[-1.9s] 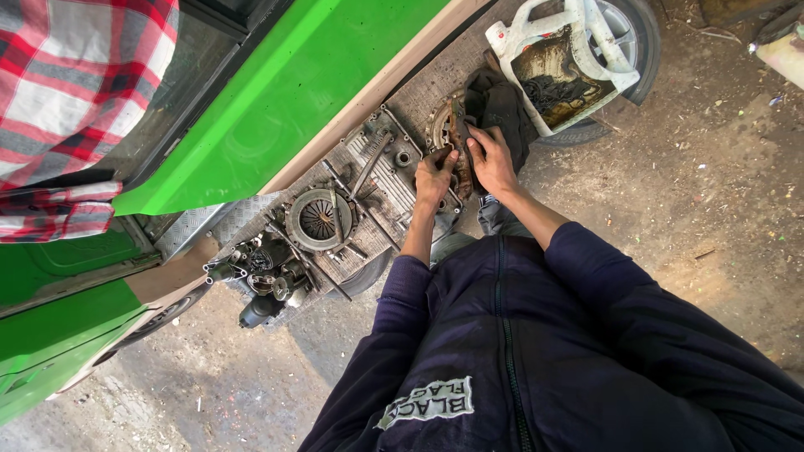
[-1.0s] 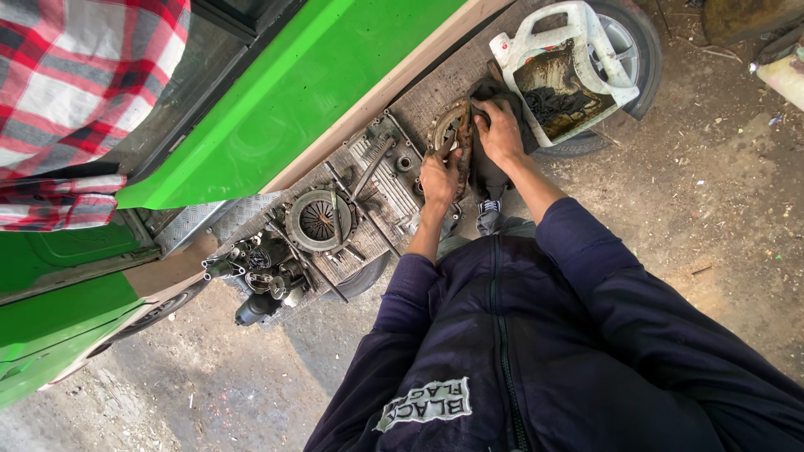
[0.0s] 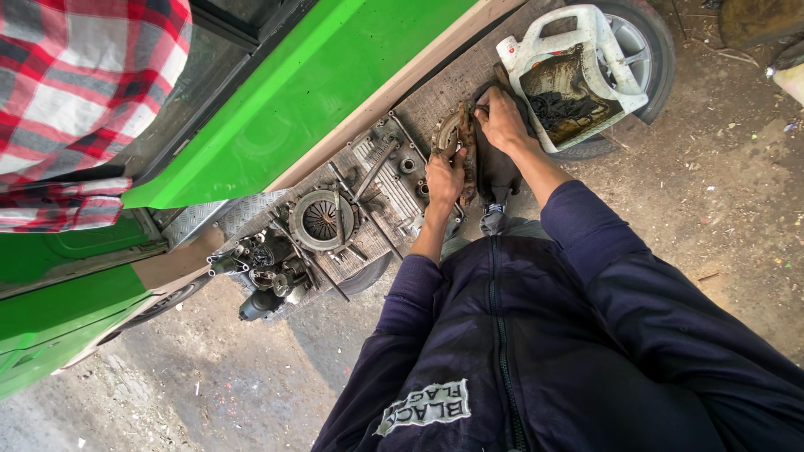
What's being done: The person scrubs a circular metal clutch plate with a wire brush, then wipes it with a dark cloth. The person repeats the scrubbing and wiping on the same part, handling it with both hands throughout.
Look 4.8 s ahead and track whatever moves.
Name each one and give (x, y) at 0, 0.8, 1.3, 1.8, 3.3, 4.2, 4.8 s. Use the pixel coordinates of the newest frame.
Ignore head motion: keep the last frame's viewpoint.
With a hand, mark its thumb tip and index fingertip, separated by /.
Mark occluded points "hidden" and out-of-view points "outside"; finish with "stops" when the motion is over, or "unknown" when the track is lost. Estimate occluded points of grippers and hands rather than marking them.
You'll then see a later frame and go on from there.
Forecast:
small dark scrubbing brush: (481, 109) (476, 115) (468, 102) (472, 148) (477, 146) (473, 135) (463, 146)
left hand: (462, 150)/(453, 142) (458, 145)/(450, 138) (460, 148)/(448, 140) (457, 141)/(448, 135) (464, 122)/(449, 118) (448, 126)/(443, 124) (450, 123)/(443, 122)
right hand: (477, 111)/(484, 99) (472, 117)/(477, 109) (464, 103)/(468, 97) (469, 149)/(471, 142) (475, 147)/(476, 138) (468, 138)/(470, 133) (462, 145)/(461, 140)

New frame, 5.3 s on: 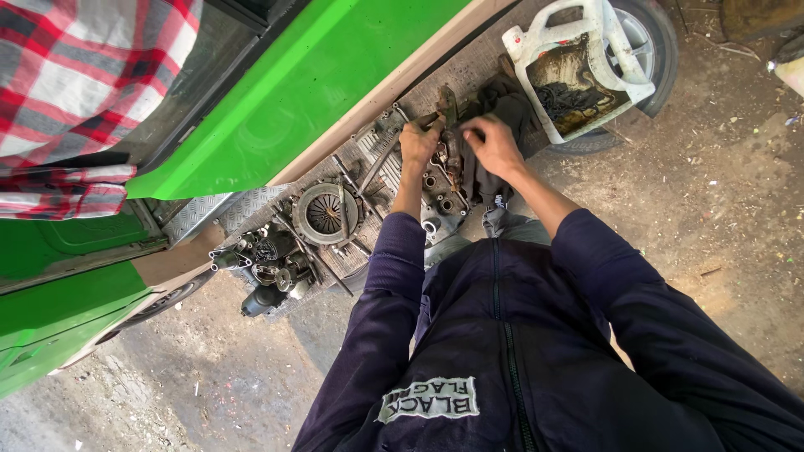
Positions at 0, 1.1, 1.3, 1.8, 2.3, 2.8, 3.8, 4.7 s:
small dark scrubbing brush: (467, 133) (457, 170) (457, 174) (468, 163) (460, 166) (479, 148) (466, 167) (478, 158)
left hand: (443, 115)/(436, 114) (443, 119)/(435, 117) (445, 116)/(432, 124) (444, 117)/(435, 118) (446, 115)/(437, 116) (448, 114)/(438, 115) (443, 135)/(436, 137) (455, 153)/(452, 150)
right hand: (461, 133)/(460, 124) (451, 176)/(457, 158) (452, 182)/(455, 168) (459, 162)/(472, 151) (455, 173)/(463, 161) (473, 144)/(487, 138) (461, 177)/(467, 154) (469, 170)/(486, 143)

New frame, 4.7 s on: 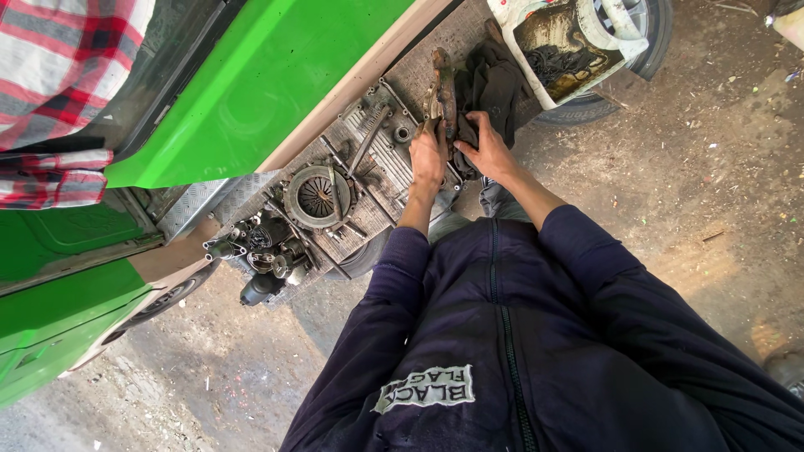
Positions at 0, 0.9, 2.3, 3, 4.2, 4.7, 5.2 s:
rusty round metal clutch part: (442, 103) (438, 104) (459, 112) (457, 117) (450, 108) stops
small dark scrubbing brush: (466, 131) (465, 120) (481, 121) (480, 115) (466, 109) (473, 83) (448, 94)
left hand: (442, 126)/(439, 124) (434, 131)/(430, 131) (465, 115)/(450, 124) (463, 102)/(447, 113) (451, 115)/(439, 106) (450, 119)/(433, 109) (453, 117)/(428, 98)
right hand: (457, 143)/(473, 115) (459, 129)/(469, 115) (466, 140)/(486, 123) (465, 135)/(489, 120) (449, 136)/(469, 110) (454, 100)/(484, 59) (452, 100)/(446, 79)

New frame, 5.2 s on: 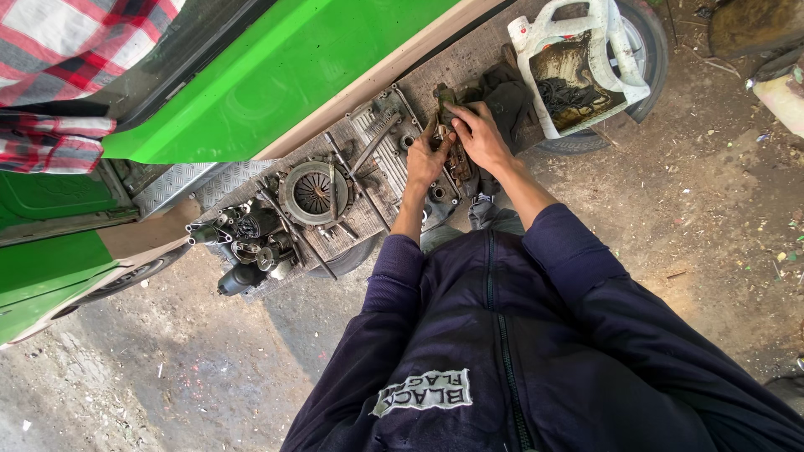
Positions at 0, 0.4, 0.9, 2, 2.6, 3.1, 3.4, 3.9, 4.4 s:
small dark scrubbing brush: (452, 114) (452, 119) (448, 85) (462, 139) (467, 138) (472, 138) (476, 135) (466, 130) (459, 134)
left hand: (454, 137)/(431, 114) (452, 139)/(431, 119) (451, 137)/(430, 114) (447, 132)/(426, 111) (453, 136)/(433, 117) (456, 127)/(440, 111) (449, 127)/(433, 115) (445, 117)/(439, 114) (447, 118)/(440, 106)
right hand: (455, 120)/(452, 99) (449, 122)/(447, 112) (446, 94)/(447, 80) (460, 144)/(464, 132) (462, 133)/(468, 125) (472, 148)/(471, 141) (471, 145)/(469, 135) (468, 133)/(464, 124) (466, 137)/(458, 127)

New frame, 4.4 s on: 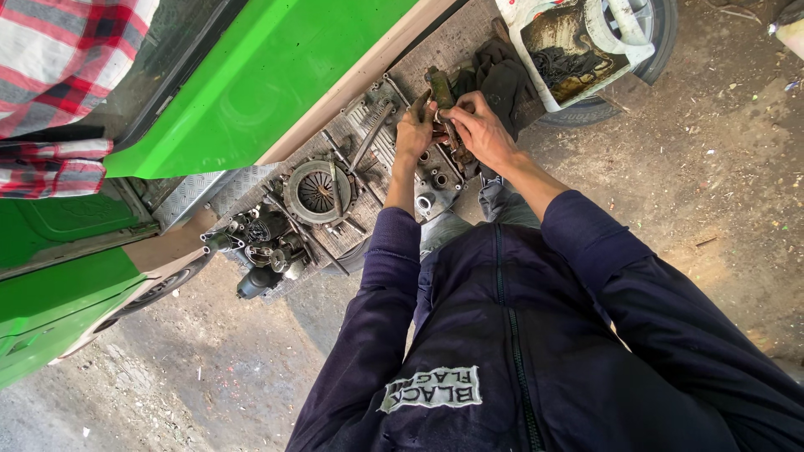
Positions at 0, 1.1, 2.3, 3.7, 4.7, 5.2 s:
small dark scrubbing brush: (448, 119) (468, 137) (464, 131) (446, 106) (441, 66) (450, 98)
right hand: (456, 121)/(446, 112) (463, 140)/(461, 128) (460, 133)/(469, 129) (447, 109)/(443, 97) (442, 65)/(436, 63) (449, 102)/(447, 94)

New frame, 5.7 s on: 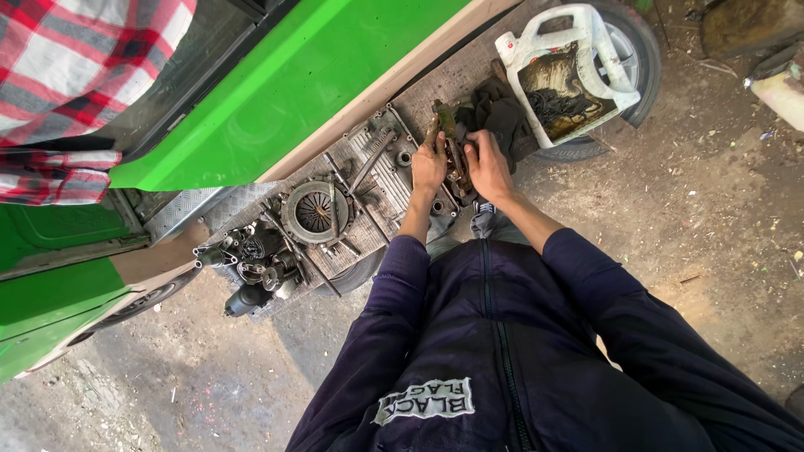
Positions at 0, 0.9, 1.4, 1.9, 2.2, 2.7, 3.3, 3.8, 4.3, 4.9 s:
dark cloth: (502, 119) (502, 119) (502, 119) (502, 119) (502, 119) (502, 119) (503, 129) (538, 118) (529, 117) (513, 125)
small dark scrubbing brush: (467, 147) (472, 173) (471, 180) (477, 170) (479, 174) hidden hidden hidden hidden hidden
left hand: (443, 129)/(436, 114) (440, 128)/(436, 120) (444, 126)/(442, 132) (446, 120)/(445, 132) (444, 122)/(441, 139) (460, 146)/(438, 150) (467, 159)/(438, 156) (471, 146)/(453, 154) (442, 126)/(438, 144) (445, 125)/(446, 143)
right hand: (473, 143)/(478, 137) (471, 174)/(476, 165) (470, 188)/(473, 180) (478, 175)/(485, 171) (470, 186)/(490, 171) (456, 191)/(482, 157) (499, 151)/(516, 143) (542, 79)/(564, 59) (485, 135)/(496, 114) (469, 156)/(470, 149)

